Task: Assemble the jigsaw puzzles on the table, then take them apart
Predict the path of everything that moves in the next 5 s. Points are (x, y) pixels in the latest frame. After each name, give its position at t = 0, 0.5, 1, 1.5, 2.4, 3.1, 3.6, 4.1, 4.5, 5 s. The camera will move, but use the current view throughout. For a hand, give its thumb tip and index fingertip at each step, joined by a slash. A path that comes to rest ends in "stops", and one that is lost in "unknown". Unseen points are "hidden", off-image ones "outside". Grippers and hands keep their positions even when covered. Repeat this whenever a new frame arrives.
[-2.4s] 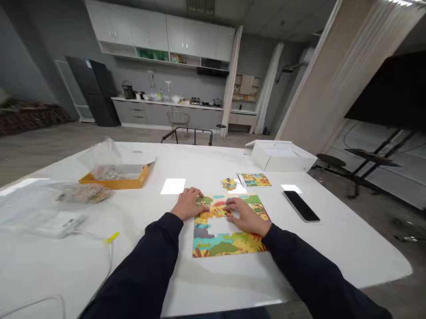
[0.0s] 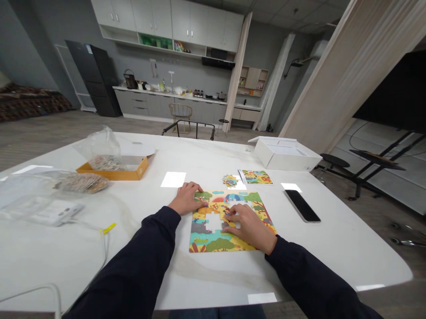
hippo puzzle piece: (230, 180) (230, 180) (230, 180) (230, 180) (228, 180) (210, 222) (211, 226) stops
left hand: (207, 203)/(202, 194) (207, 204)/(202, 194) (207, 204)/(202, 194) (205, 198)/(202, 194) (230, 183)/(230, 182) (208, 223)/(213, 217) (211, 229)/(216, 225) (187, 187)/(186, 185) stops
right hand: (223, 230)/(224, 222) (238, 217)/(236, 212) (234, 235)/(229, 234) (264, 189)/(269, 198) (265, 189)/(264, 196) (263, 192)/(263, 198) (263, 192)/(263, 198) (263, 192)/(263, 198) (263, 193)/(263, 198) (235, 185)/(232, 172)

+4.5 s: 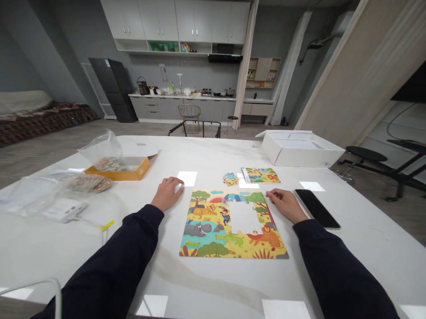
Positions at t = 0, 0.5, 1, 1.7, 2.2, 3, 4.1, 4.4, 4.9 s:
blue elephant head puzzle piece: (230, 178) (230, 178) (232, 175) (253, 195) (236, 203) stops
left hand: (183, 188)/(183, 185) (182, 187)/(183, 185) (182, 187)/(183, 184) (183, 187)/(183, 185) (183, 188)/(183, 185) (183, 189)/(184, 185) (228, 182)/(230, 174) (228, 183)/(231, 172) (235, 186)/(234, 174)
right hand: (267, 193)/(268, 199) (235, 184)/(232, 170) (231, 184)/(231, 171) (257, 200)/(257, 192) (239, 215)/(240, 203) (238, 216)/(235, 206) (239, 216)/(237, 208) (239, 217)/(237, 208) (241, 208)/(239, 199)

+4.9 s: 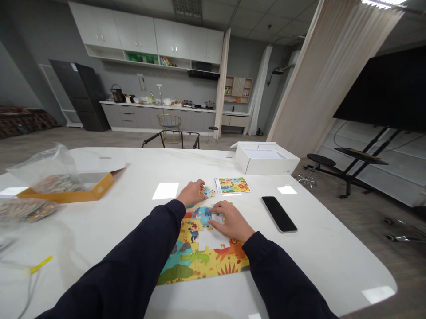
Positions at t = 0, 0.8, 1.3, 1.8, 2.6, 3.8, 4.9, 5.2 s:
blue elephant body puzzle piece: (206, 191) (201, 219) (197, 220) (198, 222) (199, 223) (199, 227) (195, 228) (199, 235)
left hand: (206, 198)/(206, 186) (194, 227)/(193, 212) (194, 234)/(195, 211) (193, 235)/(197, 213) (194, 234)/(198, 216) (196, 237)/(198, 226) (188, 228)/(185, 234) (198, 247)/(197, 236)
right hand: (209, 221)/(208, 212) (208, 217)/(211, 214) (202, 223)/(207, 215) (206, 216)/(206, 218) (201, 232)/(197, 227) (204, 223)/(201, 222) (205, 223)/(209, 232) (203, 235)/(194, 224)

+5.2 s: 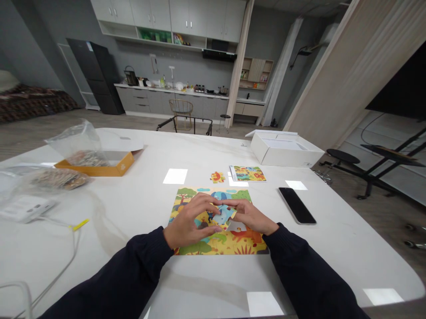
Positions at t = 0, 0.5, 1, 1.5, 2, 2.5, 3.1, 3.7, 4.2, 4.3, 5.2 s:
blue elephant body puzzle piece: (224, 215) (222, 215) (218, 209) (219, 207) (234, 203) stops
left hand: (221, 227)/(220, 216) (222, 232)/(224, 205) (219, 225)/(213, 201) (219, 219)/(213, 199) (208, 206)/(212, 201) (211, 210)/(214, 208) (210, 210)/(214, 208) (212, 214)/(215, 214) (211, 212)/(212, 210) (209, 204)/(210, 200) (219, 182)/(219, 171)
right hand: (225, 217)/(215, 205) (228, 221)/(213, 203) (221, 225)/(221, 203) (227, 217)/(228, 198) (241, 212)/(241, 196) (240, 214)/(238, 199) (241, 203)/(241, 194) (247, 199)/(251, 199) (248, 193)/(250, 199) (251, 190)/(254, 197) (251, 192)/(250, 193)

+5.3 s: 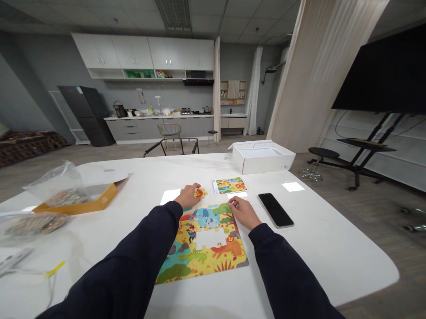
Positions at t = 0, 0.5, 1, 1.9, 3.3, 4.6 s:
orange lion puzzle piece: (199, 193) (205, 200) (217, 241) stops
yellow patterned puzzle piece: hidden hidden (197, 194) (197, 194) (201, 241) (204, 239)
left hand: (200, 198)/(200, 188) (208, 204)/(207, 195) (224, 248)/(219, 237) (213, 247)/(219, 238) (199, 248)/(203, 241) (164, 232)/(166, 213)
right hand: (230, 204)/(229, 205) (230, 203)/(230, 205) (230, 204)/(229, 206) (229, 205)/(230, 207) (229, 205)/(230, 206) (226, 216)/(224, 203)

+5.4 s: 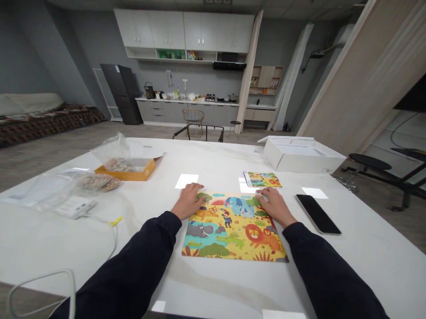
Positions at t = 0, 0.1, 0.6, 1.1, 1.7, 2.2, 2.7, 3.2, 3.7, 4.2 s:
corner puzzle piece with green foliage: (255, 202) (255, 202) (255, 202) (258, 200) (260, 200) (260, 199) (264, 197) (260, 206) (263, 212) (265, 213)
left hand: (203, 197)/(204, 189) (204, 198)/(206, 190) (202, 200)/(203, 192) (202, 200)/(202, 189) (204, 202)/(203, 200) (203, 201)/(203, 197) (202, 201)/(201, 198) (202, 200)/(203, 194) (199, 203)/(202, 201) (199, 201)/(202, 199)
right hand: (258, 196)/(257, 193) (257, 198)/(256, 193) (258, 203)/(258, 195) (257, 203)/(258, 191) (257, 204)/(258, 194) (257, 204)/(257, 192) (259, 200)/(262, 196) (260, 214)/(261, 203) (265, 218)/(256, 199) (262, 220)/(258, 205)

